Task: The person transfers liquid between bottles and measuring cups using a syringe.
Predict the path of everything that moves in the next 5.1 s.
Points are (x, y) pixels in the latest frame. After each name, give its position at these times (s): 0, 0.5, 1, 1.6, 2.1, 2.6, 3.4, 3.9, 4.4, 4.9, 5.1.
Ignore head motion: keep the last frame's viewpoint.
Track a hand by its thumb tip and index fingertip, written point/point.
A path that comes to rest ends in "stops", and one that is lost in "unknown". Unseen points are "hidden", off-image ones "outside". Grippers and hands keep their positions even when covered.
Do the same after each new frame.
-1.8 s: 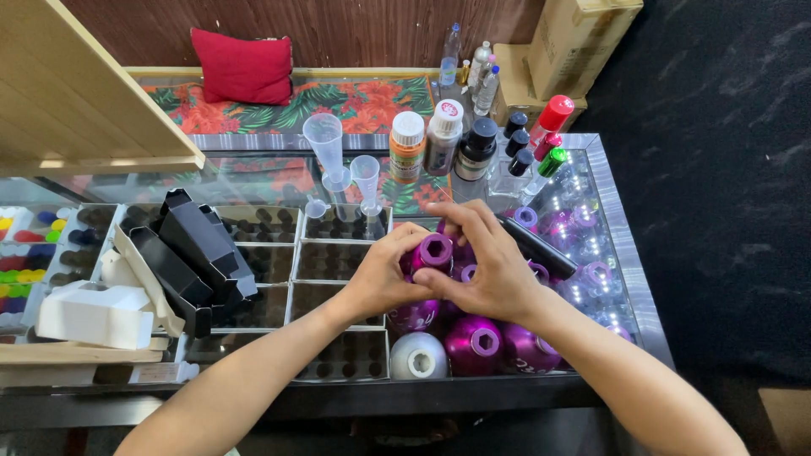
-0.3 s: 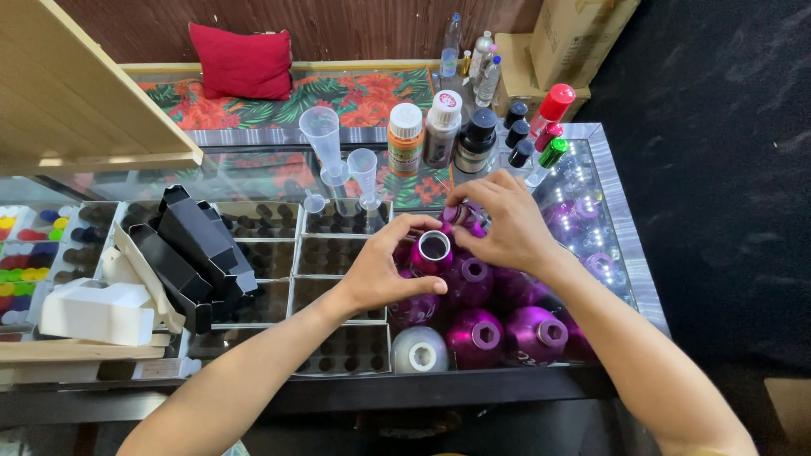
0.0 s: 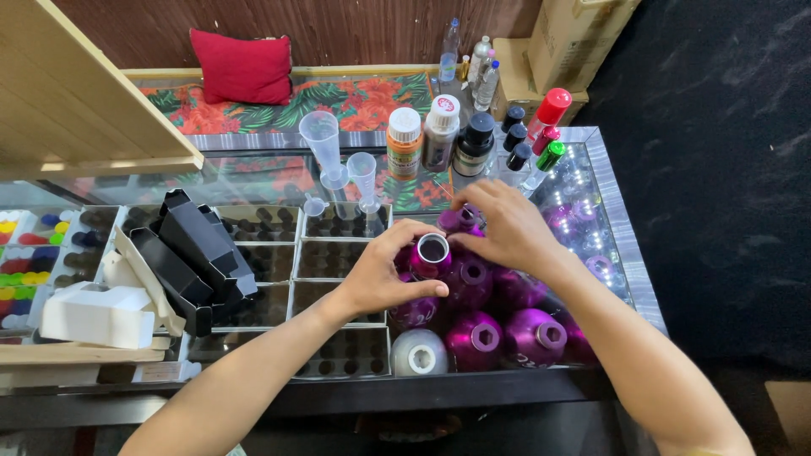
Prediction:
purple metal bottle with label: (430, 256) (429, 255) (428, 255) (431, 253) (431, 261) (430, 269) stops
clear syringe with needle: hidden hidden (482, 205) (503, 190) (540, 182) (514, 199) (496, 218) (503, 217) (513, 215) (507, 206) (507, 201)
left hand: (449, 293)/(443, 233) (446, 290)/(440, 234) (446, 290)/(440, 235) (449, 292)/(446, 235) (447, 296)/(449, 242) (442, 304)/(451, 256) stops
right hand: (454, 239)/(454, 209) (487, 250)/(495, 232) (508, 218)/(497, 202) (526, 175)/(505, 163) (579, 160)/(553, 140) (556, 174)/(519, 157) (540, 186)/(498, 199) (552, 183)/(504, 206) (571, 184)/(513, 215) (521, 200)/(499, 191) (514, 199)/(500, 183)

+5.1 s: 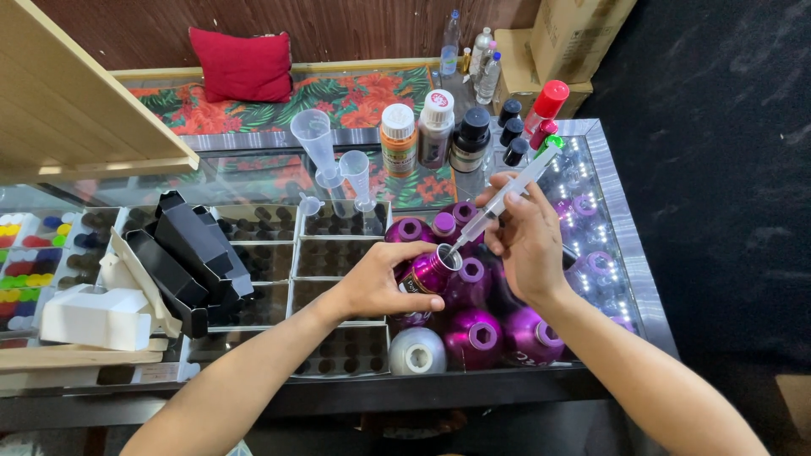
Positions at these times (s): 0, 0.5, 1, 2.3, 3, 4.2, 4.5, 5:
clear syringe with needle: (503, 198) (536, 186) (535, 186) (521, 176) stops
small clear measuring cup: (356, 177) (356, 177) (356, 177) (374, 211) stops
left hand: (440, 308)/(445, 259) (445, 305)/(446, 246) (413, 276)/(418, 220) (364, 202)/(384, 182) (365, 203)/(385, 180) (359, 203)/(382, 179) stops
right hand: (511, 195)/(496, 179) (562, 172)/(556, 155) (575, 163)/(557, 155) (546, 172)/(578, 151) (549, 172)/(571, 155) stops

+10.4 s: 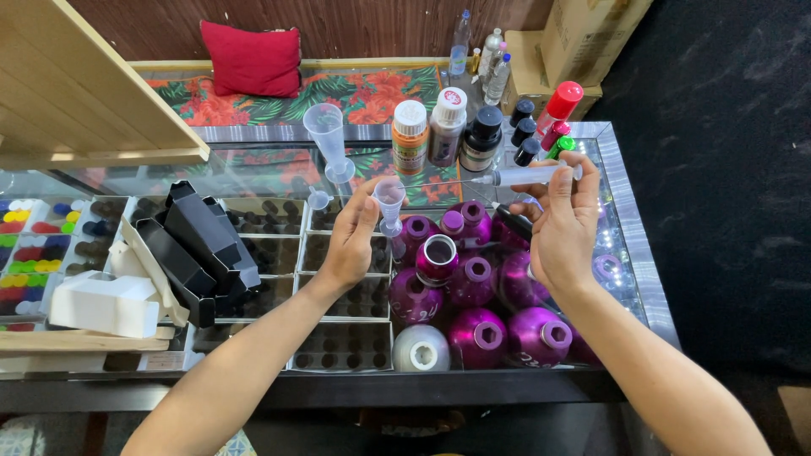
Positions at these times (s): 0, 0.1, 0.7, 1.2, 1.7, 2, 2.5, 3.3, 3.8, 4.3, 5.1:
clear syringe with needle: (532, 175) (532, 175) (532, 174) (532, 174) (534, 175) (540, 174) (547, 182) (528, 200) (521, 209) (523, 213) (524, 205)
small clear measuring cup: (389, 203) (389, 203) (389, 207) (395, 193) (388, 186) stops
left hand: (371, 199)/(397, 179) (371, 199)/(397, 179) (384, 210)/(393, 178) (389, 220)/(388, 205) (394, 217)/(379, 198) (414, 251)/(399, 237) (440, 287)/(444, 233) (435, 291)/(438, 239) stops
right hand: (570, 171)/(565, 155) (570, 172)/(565, 155) (568, 170)/(561, 155) (573, 169)/(564, 152) (575, 165)/(566, 146) (581, 162)/(576, 143) (597, 160)/(582, 139) (577, 177)/(537, 173) (575, 183)/(527, 191) (590, 182)/(530, 197) (575, 179)/(530, 188)

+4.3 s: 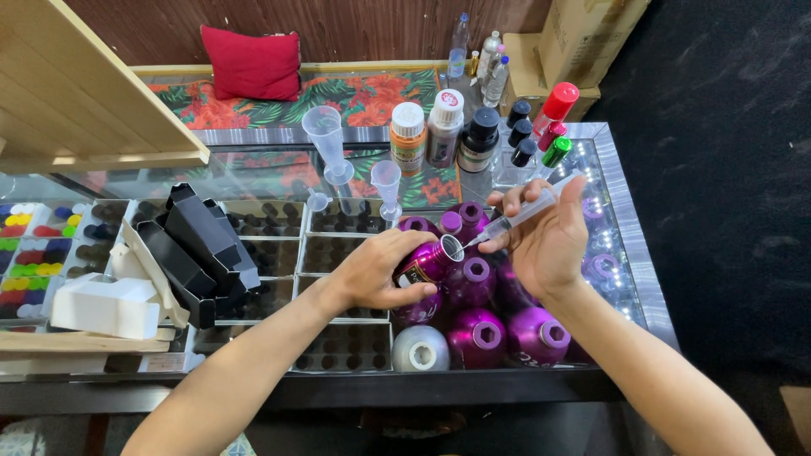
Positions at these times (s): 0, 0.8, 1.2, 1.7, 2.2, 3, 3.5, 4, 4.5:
clear syringe with needle: (522, 213) (522, 205) (524, 202) (552, 184) (552, 185) (540, 177) (535, 176) stops
left hand: (435, 290)/(438, 240) (434, 290)/(436, 241) (434, 291)/(435, 240) (440, 285)/(439, 228) (432, 284)/(436, 217) (385, 203)/(389, 175) (384, 200)/(394, 175) stops
right hand: (588, 182)/(529, 197) (573, 179)/(528, 188) (547, 184)/(531, 182) (586, 164)/(560, 161) (593, 169)/(563, 163) (569, 171)/(574, 160) (560, 172)/(593, 150) (561, 172)/(576, 159) (561, 171)/(572, 164)

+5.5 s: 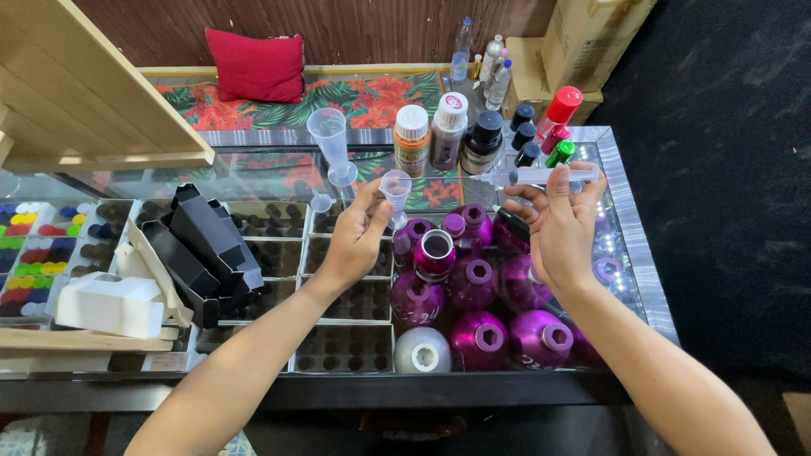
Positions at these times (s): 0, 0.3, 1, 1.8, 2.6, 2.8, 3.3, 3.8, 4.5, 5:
left hand: (387, 203)/(395, 177) (387, 203)/(396, 176) (387, 202)/(395, 176) (387, 202)/(395, 175) (387, 202)/(395, 175) (386, 202)/(394, 175) (387, 202)/(395, 176) (386, 203)/(394, 177) (391, 205)/(396, 175) (385, 212)/(369, 199)

